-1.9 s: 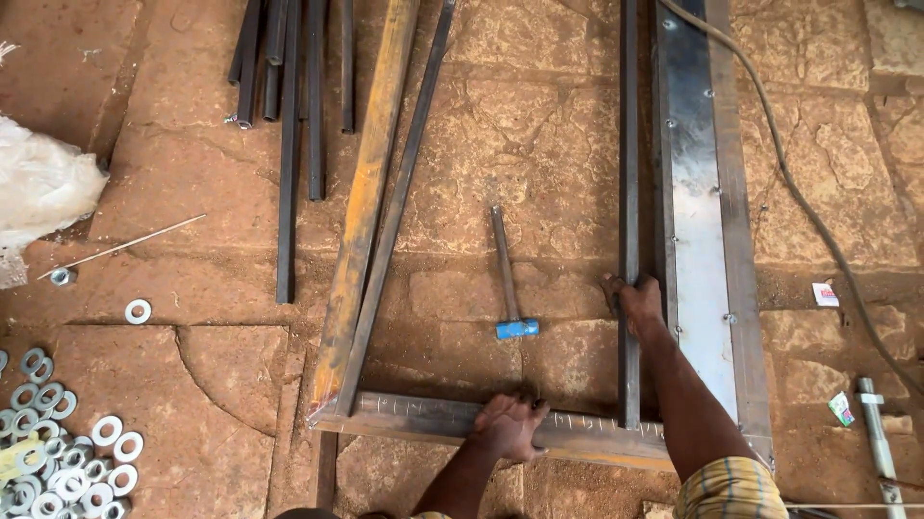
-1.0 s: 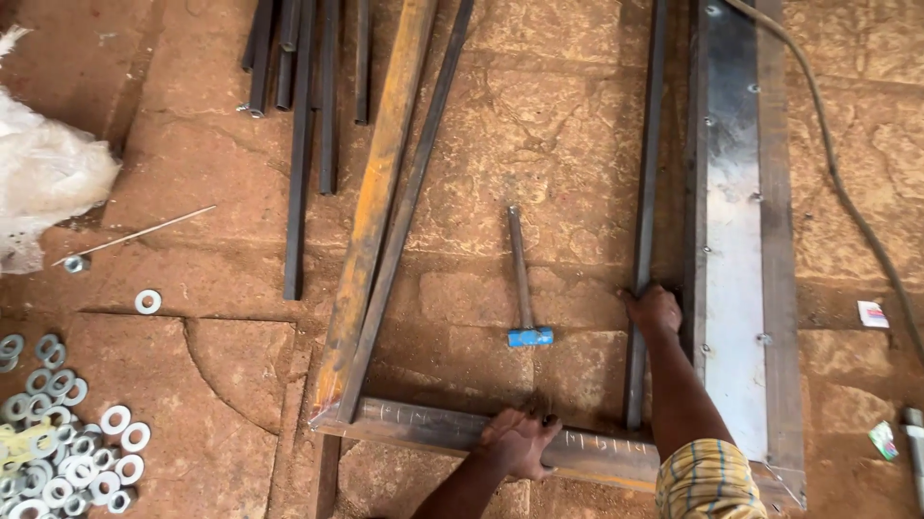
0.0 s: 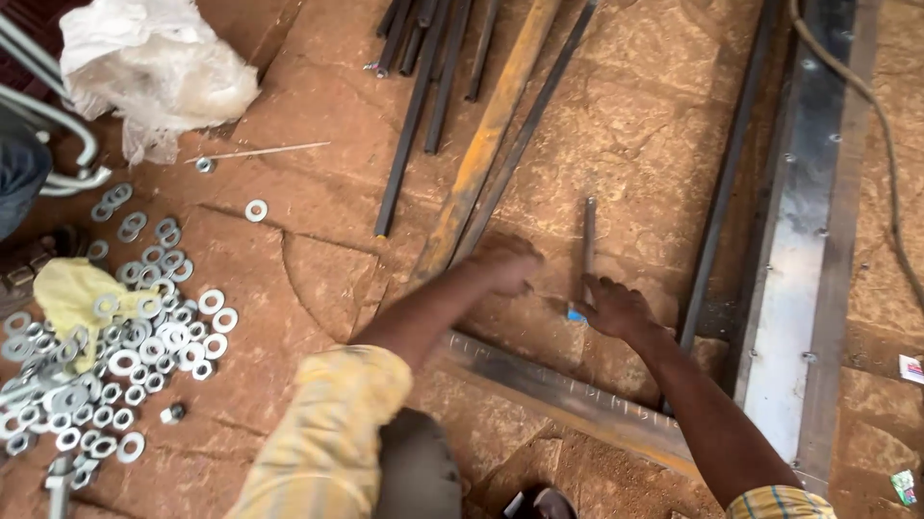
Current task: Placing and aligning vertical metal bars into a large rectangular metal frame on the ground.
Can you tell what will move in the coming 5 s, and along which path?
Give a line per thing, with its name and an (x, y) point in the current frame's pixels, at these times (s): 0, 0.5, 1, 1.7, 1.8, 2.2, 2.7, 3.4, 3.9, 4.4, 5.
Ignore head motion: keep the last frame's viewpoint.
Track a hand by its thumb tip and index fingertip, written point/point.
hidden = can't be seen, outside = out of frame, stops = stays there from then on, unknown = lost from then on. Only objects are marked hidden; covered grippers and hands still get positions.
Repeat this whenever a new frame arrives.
dark square metal bar: (448, 72) (448, 72) (448, 72) (457, 91) (464, 88) (488, 82) (520, 163) (508, 171) (505, 186) (533, 193) (550, 176)
left hand: (525, 304)/(528, 275) (414, 220)/(397, 211) (442, 156)/(420, 141) (453, 126)/(451, 129) (459, 117)/(457, 121) (482, 122)/(486, 127) (517, 352)/(521, 351) (539, 468)/(566, 471) unknown
right hand: (575, 297)/(588, 267) (466, 337)/(473, 333) (458, 336)/(474, 314) (455, 341)/(473, 316) (453, 336)/(472, 312) (464, 325)/(472, 306) (561, 267)/(507, 271) (485, 402)/(494, 404) (473, 428)/(485, 426) (469, 425)/(483, 422) (472, 412)/(486, 415)

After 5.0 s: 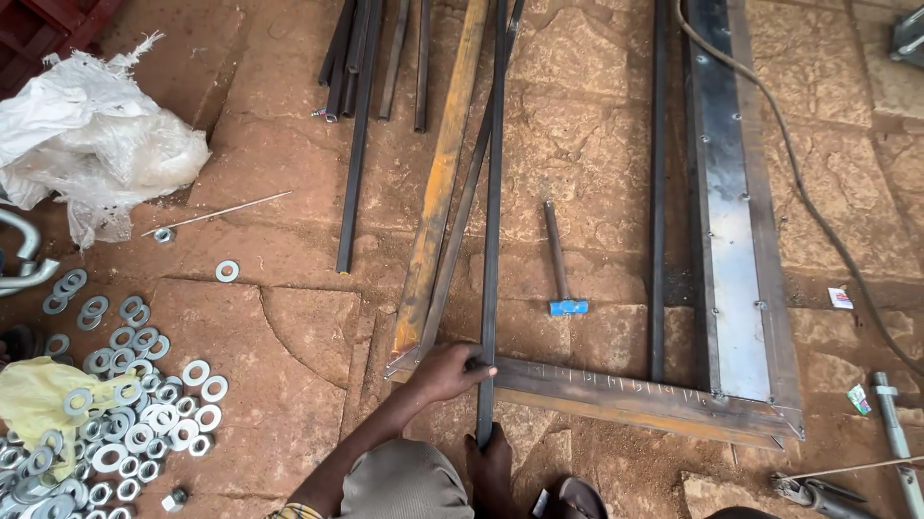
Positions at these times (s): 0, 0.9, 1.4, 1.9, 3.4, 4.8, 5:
dark square metal bar: (494, 195) (497, 193) (488, 200) (481, 203) (547, 165) (495, 173) (495, 173)
left hand: (494, 374)/(479, 369) (501, 359)/(488, 343) (494, 340)/(471, 309) (484, 343)/(478, 334) (449, 278)/(412, 253) (463, 304)/(416, 267) (463, 308)/(415, 267)
right hand: (468, 438)/(481, 439) (464, 453)/(475, 461) unknown

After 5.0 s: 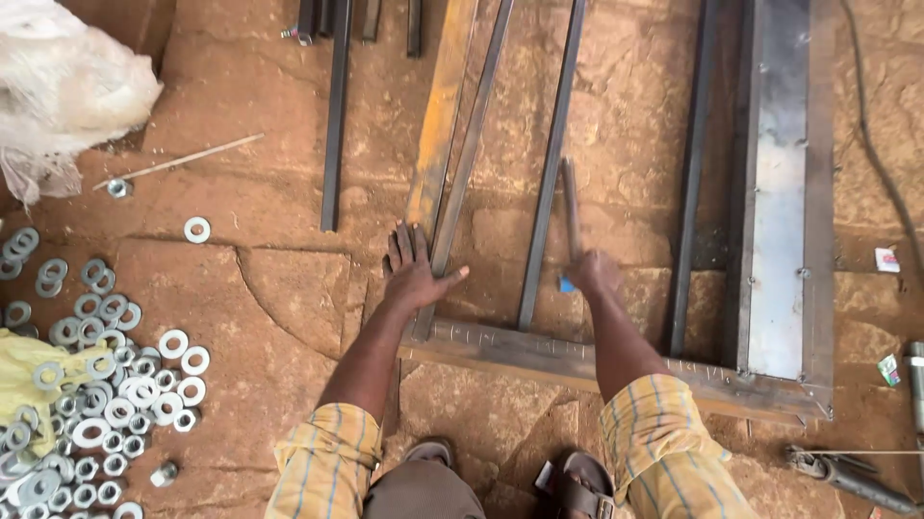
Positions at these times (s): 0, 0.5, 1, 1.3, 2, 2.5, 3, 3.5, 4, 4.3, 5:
blue-headed hammer: (575, 238) (564, 251) (307, 351) (309, 348) (330, 310) stops
square metal bar with weld mark: (468, 151) (468, 151) (468, 151) (468, 151) (468, 151) (468, 151) (468, 151) (474, 63) (491, 77) (498, 76) (500, 79)
left hand: (468, 273)/(413, 224) (439, 246)/(411, 231) (337, 347)/(339, 343) (338, 327)/(321, 307) (520, 278)/(513, 234) (416, 296)/(397, 272) (422, 291)/(401, 253) (438, 299)/(420, 284) (450, 294)/(452, 281) (474, 300)/(454, 284) (481, 300)/(468, 287)
right hand: (572, 265)/(584, 265) (557, 280)/(558, 276) (420, 332)/(414, 314) (537, 282)/(534, 238) (569, 151)/(588, 109) (492, 146)/(511, 122) (453, 185)/(470, 162) (457, 165)/(466, 175) (474, 155)/(465, 160) (494, 147)/(476, 166) (487, 153)/(492, 165)

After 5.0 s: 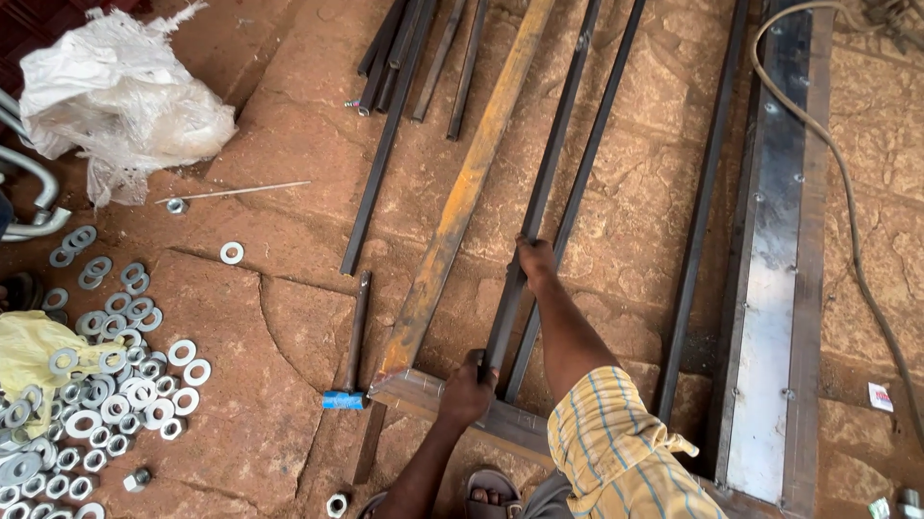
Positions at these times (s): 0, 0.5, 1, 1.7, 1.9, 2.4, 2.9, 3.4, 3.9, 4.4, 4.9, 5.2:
square metal bar with weld mark: (543, 185) (536, 178) (530, 182) (494, 287) (497, 289) (494, 289) (514, 264) (563, 167) (617, 152) (629, 161) (608, 337) (604, 352)
left hand: (495, 368)/(484, 352) (496, 367)/(470, 347) (491, 363)/(470, 342) (487, 353)/(473, 336) (488, 367)/(476, 340) (486, 363)/(473, 338) (489, 364)/(480, 338) (524, 359)/(504, 340) (557, 366)/(542, 342) (582, 364)/(566, 340) (572, 412)/(563, 404) (579, 412)/(568, 421)
right hand: (520, 231)/(523, 243) (513, 231)/(510, 240) (512, 232)/(508, 238) (490, 284)/(497, 278) (494, 284)/(506, 278) (491, 280)/(504, 276) (500, 287)/(506, 281) (520, 244)/(522, 252) (557, 256)/(559, 259) (581, 255)/(578, 259) (592, 309)/(603, 313) (590, 318)/(607, 316)

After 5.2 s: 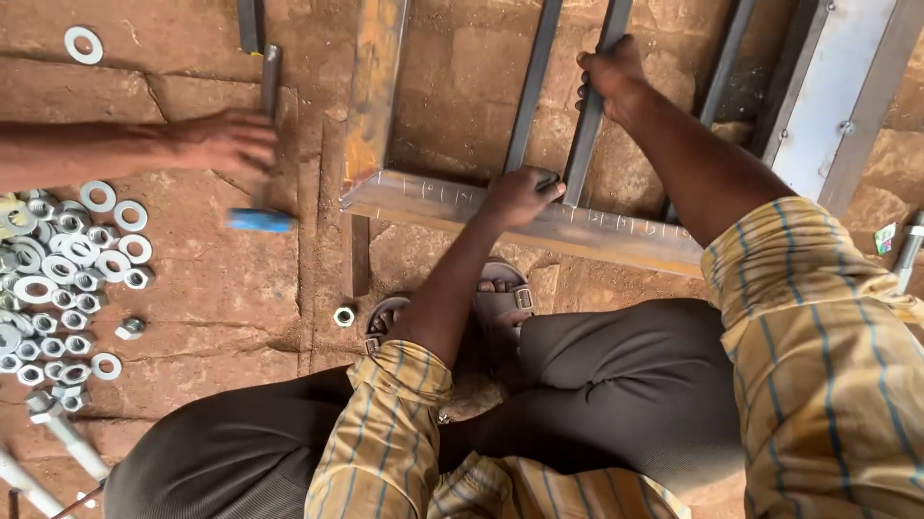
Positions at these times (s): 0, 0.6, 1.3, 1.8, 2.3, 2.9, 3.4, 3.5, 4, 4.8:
square metal bar with weld mark: (595, 98) (591, 101) outside outside outside outside stops
left hand: (565, 185)/(552, 195) (572, 188)/(555, 186) (580, 199)/(553, 200) (576, 198)/(539, 170) (574, 199)/(538, 179) (392, 2)/outside (404, 18)/outside (400, 14)/outside (388, 9)/outside (383, 9)/outside
right hand: (578, 52)/(602, 45) (586, 58)/(604, 43) (563, 150)/(561, 161) (552, 155)/(564, 164) (565, 138)/(572, 149) (598, 131)/(617, 128) outside outside outside outside

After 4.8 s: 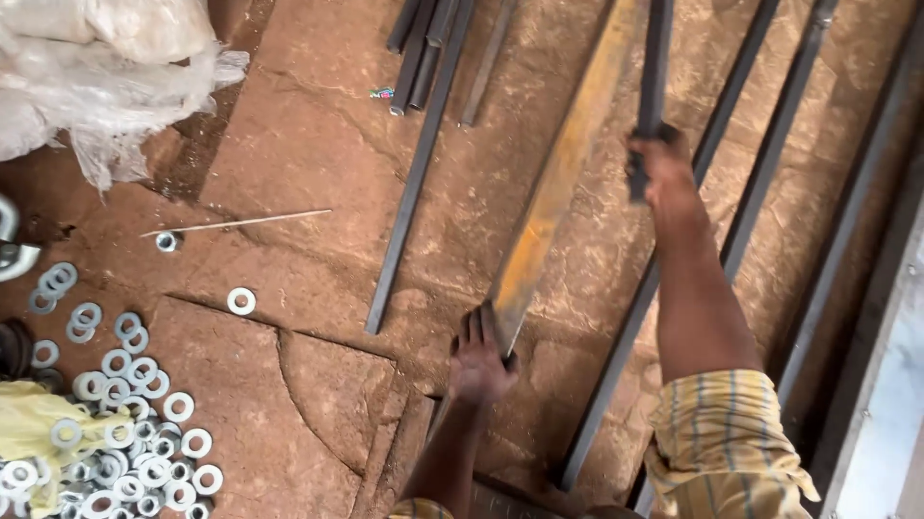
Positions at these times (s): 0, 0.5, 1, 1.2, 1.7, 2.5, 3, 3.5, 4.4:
dark square metal bar: (654, 79) (634, 152) (631, 195) (642, 210) (640, 259) (565, 367) (541, 409) (536, 410) (610, 290)
left hand: (515, 357)/(482, 302) (520, 346)/(478, 301) (519, 340)/(475, 297) (514, 335)/(478, 291) (447, 355)/(424, 303) (377, 384)/(358, 344) (382, 389)/(364, 352) (387, 377)/(369, 344) (375, 387)/(355, 345)
right hand: (625, 139)/(629, 134) (593, 255)/(606, 243) (554, 326)/(558, 320) (549, 347)/(565, 343) (534, 400)/(549, 394) (533, 409)/(528, 405) (515, 438)/(517, 425) (506, 434)/(529, 427) (485, 423)/(493, 409)

